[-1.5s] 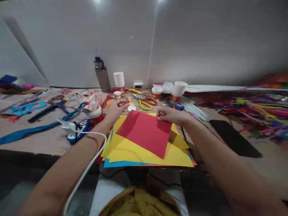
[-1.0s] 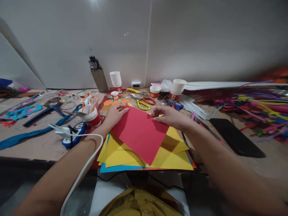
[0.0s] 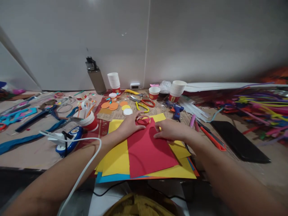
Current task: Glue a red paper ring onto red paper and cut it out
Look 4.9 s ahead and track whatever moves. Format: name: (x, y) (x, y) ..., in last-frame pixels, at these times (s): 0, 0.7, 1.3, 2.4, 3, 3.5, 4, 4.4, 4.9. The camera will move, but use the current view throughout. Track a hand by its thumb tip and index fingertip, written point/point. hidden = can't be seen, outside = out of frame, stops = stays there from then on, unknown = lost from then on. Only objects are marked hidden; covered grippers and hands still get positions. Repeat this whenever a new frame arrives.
red paper ring: (143, 120) (145, 124) (149, 121) stops
left hand: (145, 127)/(144, 112) (145, 132)/(142, 120) (149, 126)/(148, 118) (150, 123)/(148, 116) (146, 118)/(147, 115) (150, 124)/(149, 118) stops
right hand: (154, 136)/(160, 135) (144, 132)/(144, 119) (151, 128)/(150, 118) (154, 125)/(152, 119) (155, 125)/(153, 118) (155, 125)/(152, 119) (155, 124)/(152, 120) (154, 125)/(152, 120) (156, 123)/(155, 117)

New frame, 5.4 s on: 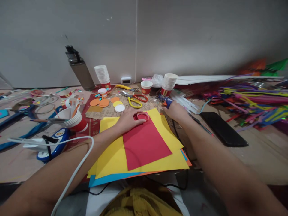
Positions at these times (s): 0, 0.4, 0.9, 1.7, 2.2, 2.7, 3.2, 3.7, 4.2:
blue hot glue gun: (168, 102) (172, 101) (179, 86) (177, 91) (176, 92) (165, 103) (158, 109) (155, 109) (154, 110)
right hand: (162, 108)/(171, 104) (169, 105)/(169, 106) (174, 100)/(176, 95) (173, 104)/(174, 97) (171, 97)/(171, 94) (165, 112)/(164, 110) (158, 115)/(157, 112) (155, 116)/(154, 113) (155, 116)/(154, 111)

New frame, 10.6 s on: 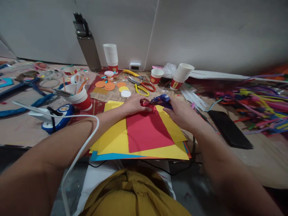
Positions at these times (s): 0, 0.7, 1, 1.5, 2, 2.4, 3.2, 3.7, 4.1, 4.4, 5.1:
blue hot glue gun: (163, 101) (163, 101) (161, 101) stops
right hand: (164, 107)/(164, 101) (164, 108)/(164, 102) (162, 108)/(163, 103) (158, 108)/(157, 103) (160, 108)/(160, 104) (159, 108)/(159, 104) (159, 108)/(159, 105) (161, 108)/(160, 103) (162, 108)/(161, 106) stops

